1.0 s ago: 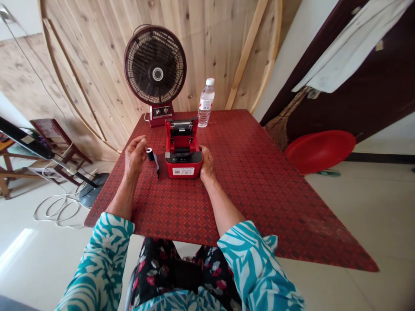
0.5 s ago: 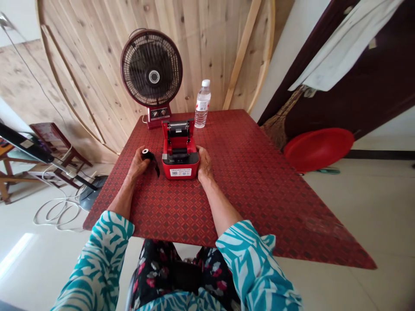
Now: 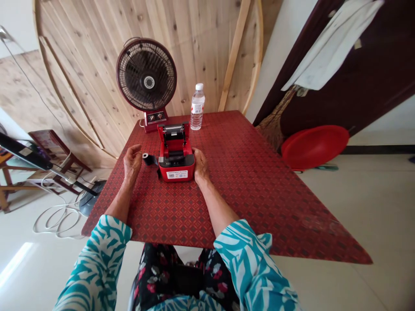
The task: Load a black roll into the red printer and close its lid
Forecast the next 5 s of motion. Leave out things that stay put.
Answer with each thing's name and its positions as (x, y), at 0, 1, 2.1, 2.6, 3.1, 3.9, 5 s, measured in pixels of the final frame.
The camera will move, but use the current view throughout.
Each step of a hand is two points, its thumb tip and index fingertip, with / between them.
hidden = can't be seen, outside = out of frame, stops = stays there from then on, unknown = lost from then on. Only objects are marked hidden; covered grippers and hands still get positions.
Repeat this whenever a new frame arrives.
black roll with white core: (147, 159) (147, 159) (147, 159) (146, 158) (149, 144) (172, 153) (175, 159)
black roll with white core: (176, 155) (177, 149) (147, 148) stops
left hand: (144, 152)/(144, 147) (175, 152)/(178, 144) (152, 152)/(148, 149) (146, 158)/(142, 154) (151, 150)/(150, 139) (172, 154)/(177, 152) (158, 158)/(162, 169)

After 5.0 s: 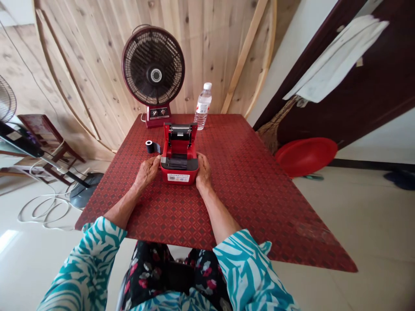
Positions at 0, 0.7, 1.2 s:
hinged lid of the red printer: (180, 133) (180, 133) (179, 146)
left hand: (161, 155)/(163, 167) (167, 124)/(168, 118) (165, 150)/(173, 152)

